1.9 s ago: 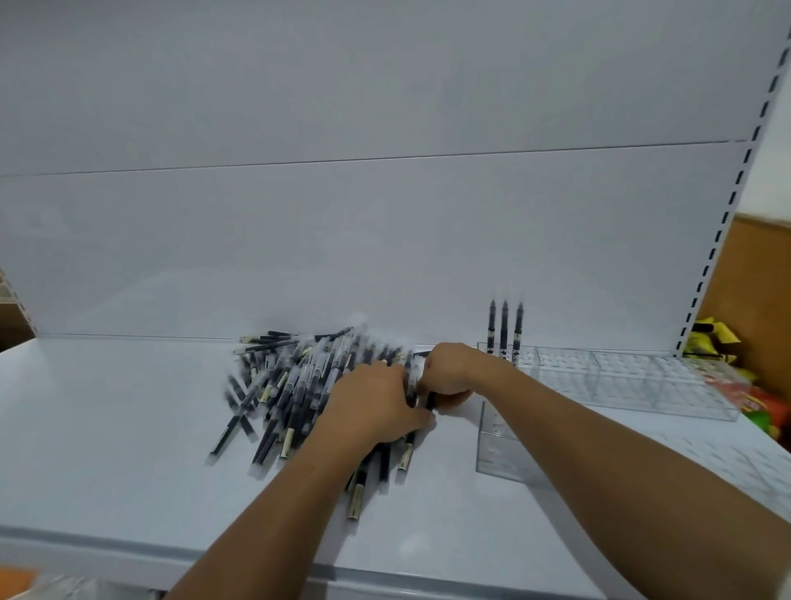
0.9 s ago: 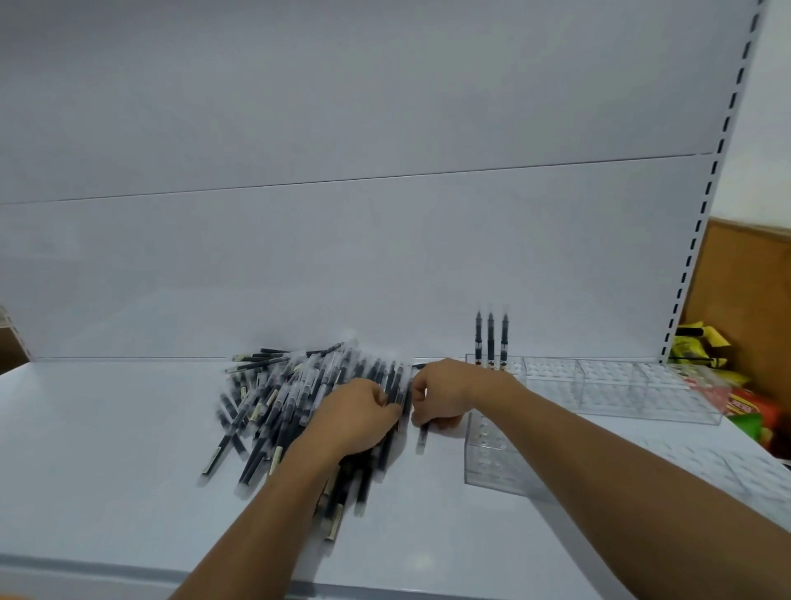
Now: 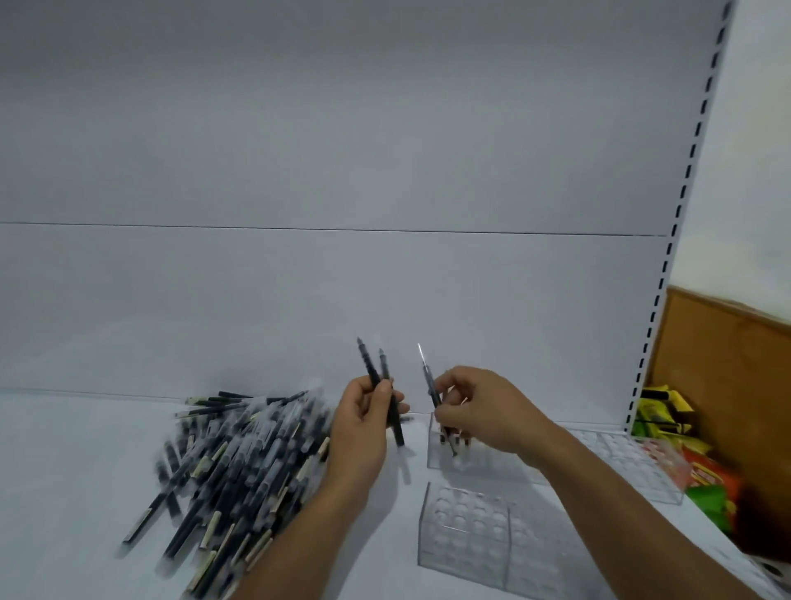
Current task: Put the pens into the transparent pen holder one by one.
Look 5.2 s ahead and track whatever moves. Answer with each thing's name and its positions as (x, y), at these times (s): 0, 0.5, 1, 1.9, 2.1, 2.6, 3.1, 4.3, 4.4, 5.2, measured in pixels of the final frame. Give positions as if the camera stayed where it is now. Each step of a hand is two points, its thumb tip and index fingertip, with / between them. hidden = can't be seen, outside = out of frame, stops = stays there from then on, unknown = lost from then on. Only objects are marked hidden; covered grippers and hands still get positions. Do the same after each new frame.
black pen with clear cap: (435, 398) (496, 368) (494, 380) (487, 396) (483, 406) stops
black pen with clear cap: (379, 390) (428, 379) (437, 389) (450, 400) (448, 401) (461, 405) (513, 368) (497, 414) stops
black pen with clear cap: (388, 384) (441, 378) (450, 388) (462, 404) (461, 408) (473, 410) (459, 399) (467, 409) (486, 391) (507, 416)
left hand: (381, 380)/(390, 385) (434, 375)/(444, 380) (442, 389)/(451, 391) (453, 399)/(461, 395) (452, 401)/(459, 397) (462, 404)/(473, 399) (460, 403)/(469, 397) (471, 414)/(478, 401) (469, 410)/(464, 389) (455, 420)/(437, 402)
right hand: (437, 412)/(429, 396) (489, 370)/(493, 360) (486, 381)/(490, 374) (482, 393)/(484, 394) (476, 404)/(480, 406) (468, 393)/(469, 397) (522, 343)/(527, 349) (476, 383)/(478, 390) (505, 363)/(502, 367) (507, 394)/(519, 406)

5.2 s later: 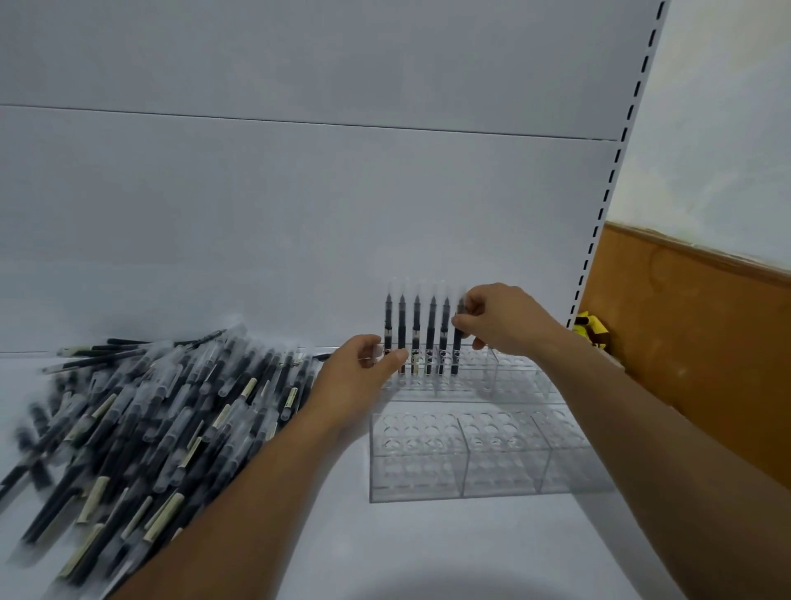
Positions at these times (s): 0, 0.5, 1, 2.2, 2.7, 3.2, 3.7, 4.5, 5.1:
black pen with clear cap: hidden hidden hidden (342, 315) (478, 255) (497, 284) (477, 322) (473, 336) (473, 336)
black pen with clear cap: hidden hidden hidden hidden (412, 288) (423, 303) (444, 297) (482, 308) (500, 298)
black pen with clear cap: hidden hidden hidden hidden (405, 285) (421, 294) (441, 289) (466, 302) (464, 301)
left hand: (400, 346)/(379, 331) (378, 293)/(372, 287) (216, 438)/(170, 436) (256, 393)/(217, 422) (422, 294)/(426, 315) (425, 308)/(428, 326) (445, 307)/(447, 315) (465, 318)/(472, 315) (461, 317)/(466, 312)
right hand: (454, 315)/(467, 326) (437, 326)/(449, 332) (291, 393)/(304, 401) (345, 301)/(331, 308) (481, 281)/(474, 277) (486, 302)/(486, 295) (467, 330)/(474, 338) (483, 293)/(477, 306) (496, 283)/(496, 292)

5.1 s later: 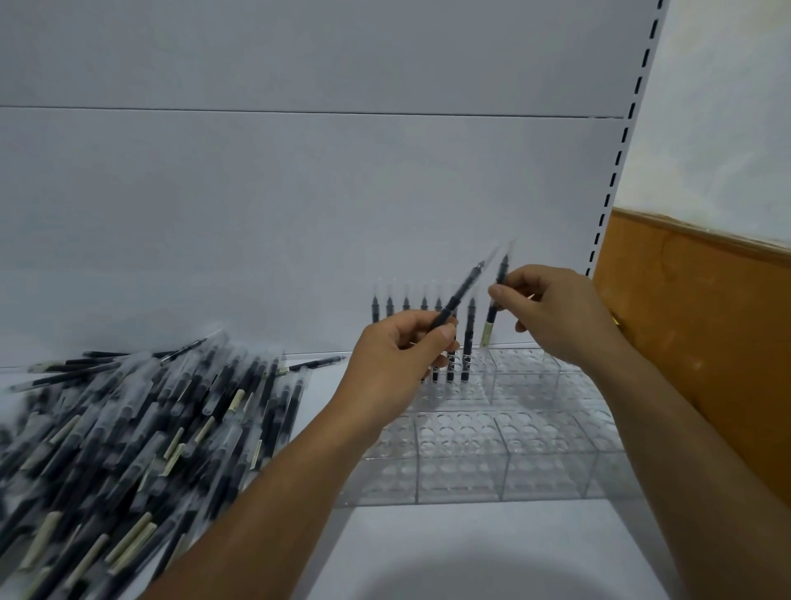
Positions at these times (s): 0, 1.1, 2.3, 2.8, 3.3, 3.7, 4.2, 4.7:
black pen with clear cap: (497, 297) (483, 335) stops
black pen with clear cap: (451, 306) (526, 295) (498, 354) (500, 340) stops
black pen with clear cap: hidden hidden hidden hidden (214, 569) (215, 522) (226, 505) (230, 505)
left hand: (452, 321)/(458, 316) (491, 383)/(476, 352) (403, 363)/(392, 335) (129, 472)/(132, 438) (172, 524)/(154, 510) (233, 481)/(168, 513) (224, 472)/(196, 488) (224, 455)/(207, 468)
right hand: (492, 281)/(493, 291) (525, 270)/(523, 284) (459, 342)/(472, 353) (143, 532)/(174, 524) (210, 565)/(218, 574) (240, 529)/(236, 479) (243, 525)/(242, 496) (244, 526)/(241, 498)

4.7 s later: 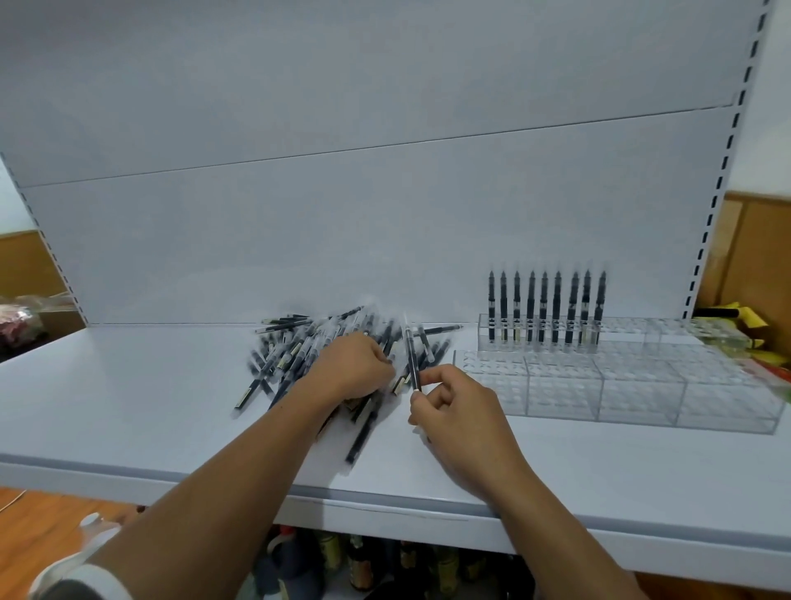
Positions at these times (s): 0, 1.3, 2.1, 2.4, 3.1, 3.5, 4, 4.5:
black pen with clear cap: (414, 367) (518, 289) (644, 246) (627, 270) (614, 306) stops
black pen with clear cap: hidden (473, 305) (587, 284) (590, 288) (594, 290) (603, 285) (643, 272) (629, 308)
black pen with clear cap: hidden (454, 287) (563, 274) (566, 277) (571, 282) stops
left hand: (389, 369)/(378, 378) (479, 284)/(479, 284) (587, 267)/(591, 263) (593, 271)/(594, 266) (599, 277)/(599, 273) stops
right hand: (414, 394)/(410, 380) (514, 316)/(519, 305) (634, 256)/(636, 249) (616, 273)/(621, 276) (637, 272)/(629, 274) (609, 265)/(609, 278) (649, 249)/(651, 250) (624, 284)/(632, 287)

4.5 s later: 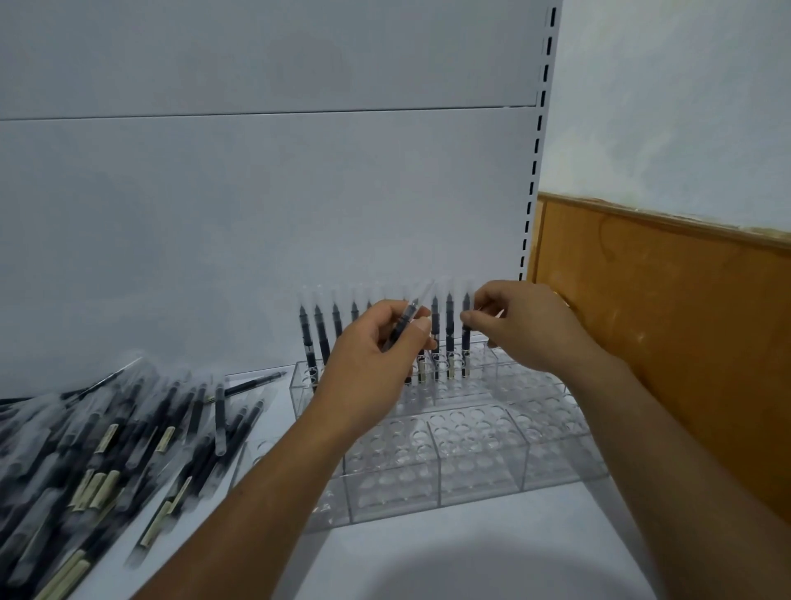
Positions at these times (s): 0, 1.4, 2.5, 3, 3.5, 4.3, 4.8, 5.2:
black pen with clear cap: (399, 328) (506, 287) (483, 330) stops
left hand: (425, 313)/(430, 311) (418, 410)/(404, 361) (416, 410)/(403, 361) (352, 348)/(356, 340) (7, 493)/(11, 443) outside outside outside
right hand: (458, 307)/(466, 309) (533, 228)/(529, 229) (476, 292)/(485, 298) (466, 300)/(487, 304) outside/(19, 507) outside outside outside

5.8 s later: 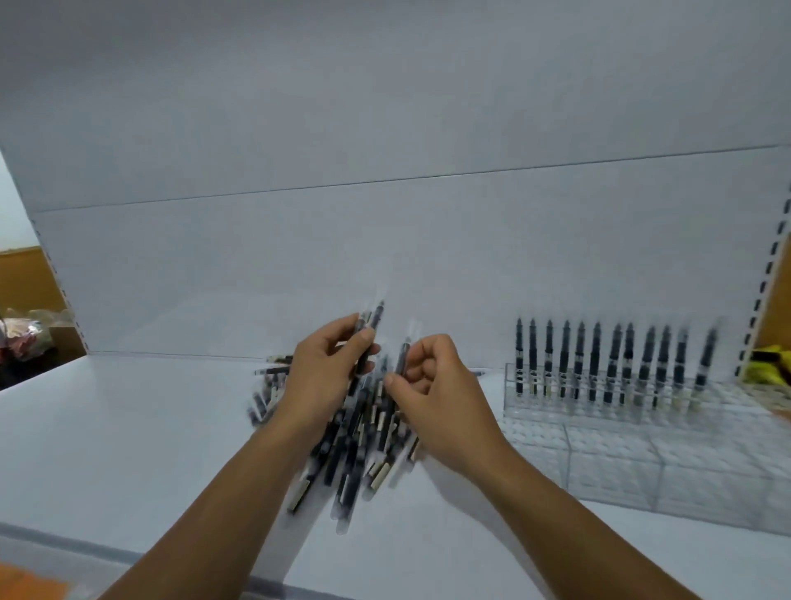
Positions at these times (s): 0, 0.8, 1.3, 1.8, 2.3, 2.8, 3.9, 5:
black pen with clear cap: (398, 375) (788, 318) (758, 323) (741, 354) (754, 364) stops
black pen with clear cap: (368, 340) (726, 310) (736, 333) (741, 345) (727, 340) outside (772, 368) (772, 368)
black pen with clear cap: (355, 338) (673, 315) (682, 341) (685, 345) (678, 340) (673, 333) (689, 344) outside
left hand: (369, 328)/(374, 318) (693, 319)/(694, 296) (702, 349)/(711, 324) (703, 353)/(712, 328) (697, 347)/(703, 322) (686, 338)/(694, 317) (698, 352)/(701, 334) (739, 409)/(724, 382)
right hand: (385, 369)/(406, 360) (747, 307)/(772, 277) (729, 322)/(740, 304) (707, 355)/(716, 354) (741, 329)/(733, 326) outside (716, 341)/(705, 341) outside

